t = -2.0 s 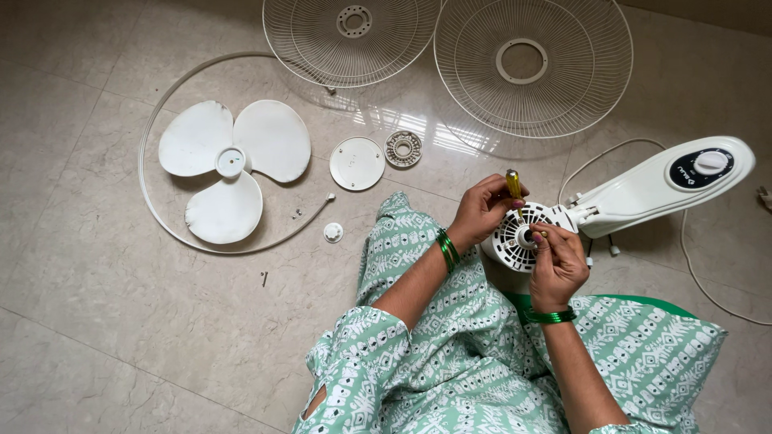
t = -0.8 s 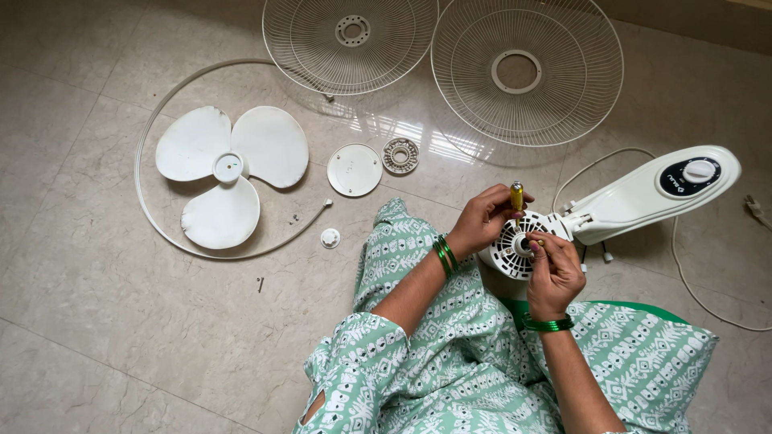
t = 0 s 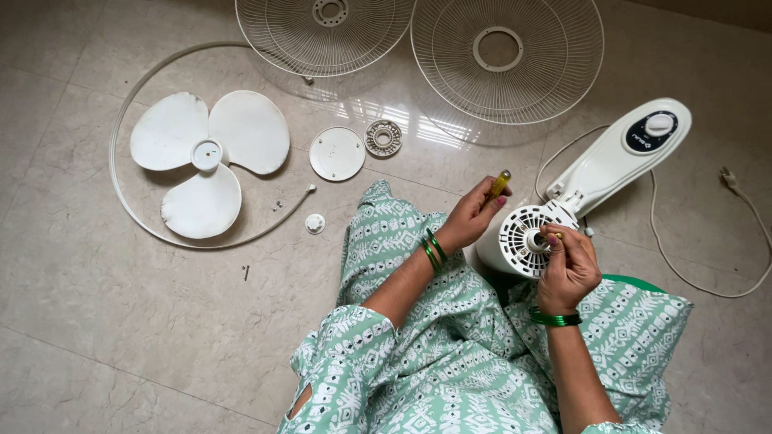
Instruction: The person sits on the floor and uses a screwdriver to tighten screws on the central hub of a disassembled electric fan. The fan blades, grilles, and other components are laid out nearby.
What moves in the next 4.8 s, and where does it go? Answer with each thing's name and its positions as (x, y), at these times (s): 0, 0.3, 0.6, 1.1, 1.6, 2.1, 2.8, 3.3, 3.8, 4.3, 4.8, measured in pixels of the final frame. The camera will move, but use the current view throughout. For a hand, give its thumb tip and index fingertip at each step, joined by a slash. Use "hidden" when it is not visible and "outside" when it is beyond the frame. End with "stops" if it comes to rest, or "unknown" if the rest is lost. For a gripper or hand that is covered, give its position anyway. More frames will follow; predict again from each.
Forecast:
yellow screwdriver: (497, 187) (523, 208) (521, 225) (522, 235) (518, 237) (528, 194) (558, 199) (565, 206) (574, 221) (570, 218) (569, 213)
white fan motor and base: (575, 193) (555, 206) (558, 208) (550, 208) (562, 208) (565, 210) (573, 211) stops
left hand: (506, 200)/(510, 192) (527, 221)/(540, 207) (528, 237)/(541, 221) (527, 247)/(541, 229) (523, 248)/(540, 227) (528, 199)/(539, 195) (559, 206)/(572, 184) (567, 221)/(570, 208) (571, 238)/(563, 232) (552, 232)/(572, 214) (566, 229)/(571, 213)
right hand: (553, 232)/(552, 227) (578, 233)/(575, 227) (584, 243)/(583, 238) (584, 252)/(580, 246) (580, 250)/(575, 243) stops

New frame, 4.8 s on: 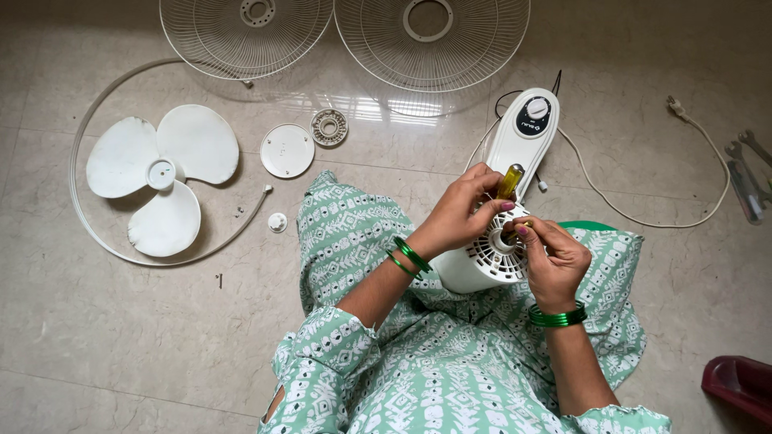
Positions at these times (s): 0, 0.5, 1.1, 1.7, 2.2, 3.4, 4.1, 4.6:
yellow screwdriver: (507, 188) (515, 203) (518, 195) (481, 167) (517, 198) (554, 253) (556, 251) (550, 249)
left hand: (506, 205)/(509, 187) (495, 211)/(520, 194) (504, 208)/(517, 193) (489, 198)/(486, 131) (506, 231)/(517, 220) (512, 238)/(522, 226) (523, 247)/(528, 241) (525, 249)/(529, 242)
right hand: (520, 226)/(519, 218) (520, 227)/(522, 217) (517, 227)/(520, 217) (518, 222)/(515, 215) (517, 223)/(520, 212) (568, 254)/(580, 240) (566, 250)/(578, 242) (559, 249)/(576, 239)

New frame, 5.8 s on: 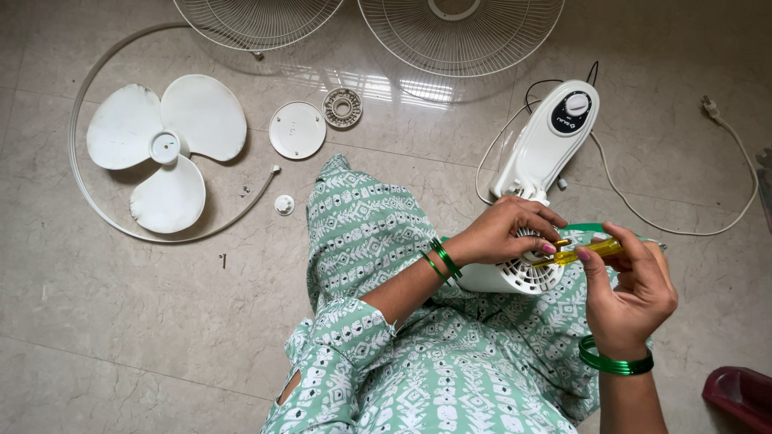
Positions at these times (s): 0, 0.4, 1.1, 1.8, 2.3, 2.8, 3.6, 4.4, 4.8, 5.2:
yellow screwdriver: (577, 254) (574, 257) (570, 255) (570, 256) (558, 252) (563, 254) (599, 235) (587, 233) (585, 233) (577, 223)
white fan motor and base: (527, 183) (526, 183) (527, 184) (524, 185) (523, 183) (529, 181) (544, 179) stops
left hand: (550, 255)/(557, 245) (551, 255)/(559, 247) (553, 250)/(563, 241) (545, 249)/(554, 237) (545, 249)/(555, 238) (540, 249)/(549, 240) (517, 227)/(527, 227) (518, 230)/(527, 229) (518, 230)/(527, 228) (519, 236)/(530, 226)
right hand: (581, 248)/(606, 226) (578, 249)/(600, 225) (583, 252)/(609, 234) (579, 249)/(609, 237) (567, 252)/(587, 229) (576, 256)/(587, 237) (613, 237)/(645, 214) (597, 236)/(628, 212) (591, 233)/(621, 210) (570, 220)/(597, 196)

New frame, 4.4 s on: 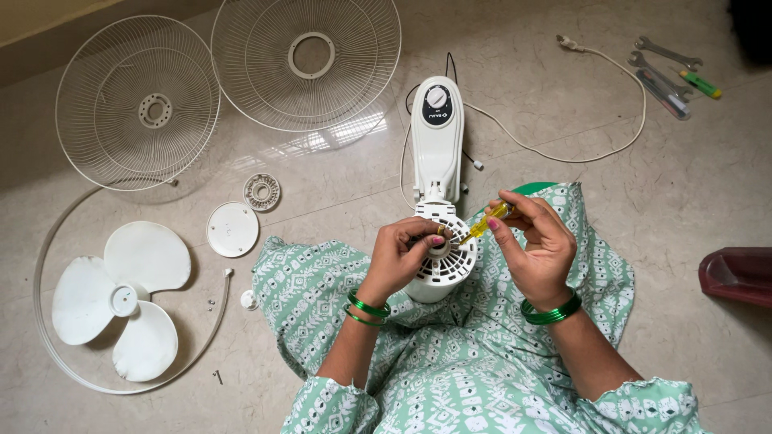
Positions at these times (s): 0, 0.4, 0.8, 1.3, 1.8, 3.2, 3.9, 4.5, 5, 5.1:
yellow screwdriver: (482, 224) (480, 225) (469, 220) (469, 226) (470, 218) (474, 220) (466, 228) (471, 226) stops
right hand: (492, 222)/(503, 192) (486, 221)/(496, 193) (464, 219)/(471, 191) (474, 220)/(471, 194) (473, 209)/(477, 178) (483, 206)/(477, 181) (469, 220)/(464, 194) (476, 211)/(471, 188) (475, 198)/(474, 177) (471, 207)/(469, 189)

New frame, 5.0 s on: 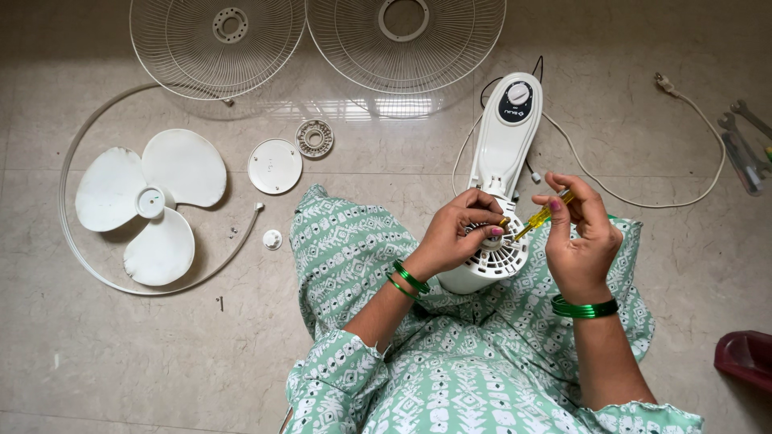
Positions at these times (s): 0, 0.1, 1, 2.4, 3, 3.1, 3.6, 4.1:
yellow screwdriver: (540, 216) (537, 219) (548, 218) (544, 227) (541, 218) (547, 220) (551, 217) (582, 218)
right hand: (550, 196)/(557, 174) (544, 204)/(548, 185) (519, 224)/(562, 179) (548, 206)/(566, 207) (560, 209)/(550, 178) (568, 213)/(559, 189) (565, 203)/(571, 177) (606, 204)/(617, 197)

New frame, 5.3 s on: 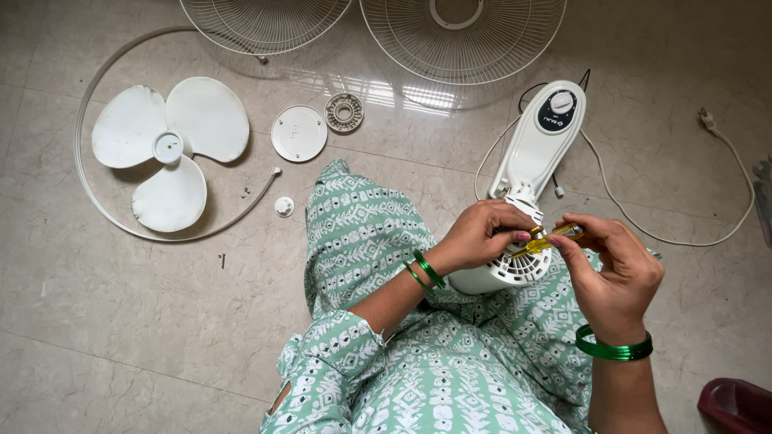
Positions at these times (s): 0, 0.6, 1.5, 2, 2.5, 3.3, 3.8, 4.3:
yellow screwdriver: (543, 244) (530, 251) (549, 265) (555, 272) hidden hidden (568, 217) (507, 189)
white fan motor and base: (523, 182) (522, 182) (524, 187) (526, 186) (530, 187) (525, 185) (516, 174) (506, 180)
left hand: (526, 237)/(536, 231) (526, 241)/(537, 235) (532, 251)/(546, 244) (527, 244)/(546, 238) (536, 258)/(546, 249) (524, 247)/(544, 242) (478, 188)/(490, 188) (421, 144)/(431, 144)
right hand: (554, 235)/(568, 214) (539, 223)/(557, 239) (557, 284)/(554, 264) (534, 283)/(555, 253) (525, 271)/(538, 257) (532, 267)/(550, 269) (575, 222)/(585, 217) (506, 194)/(512, 179)

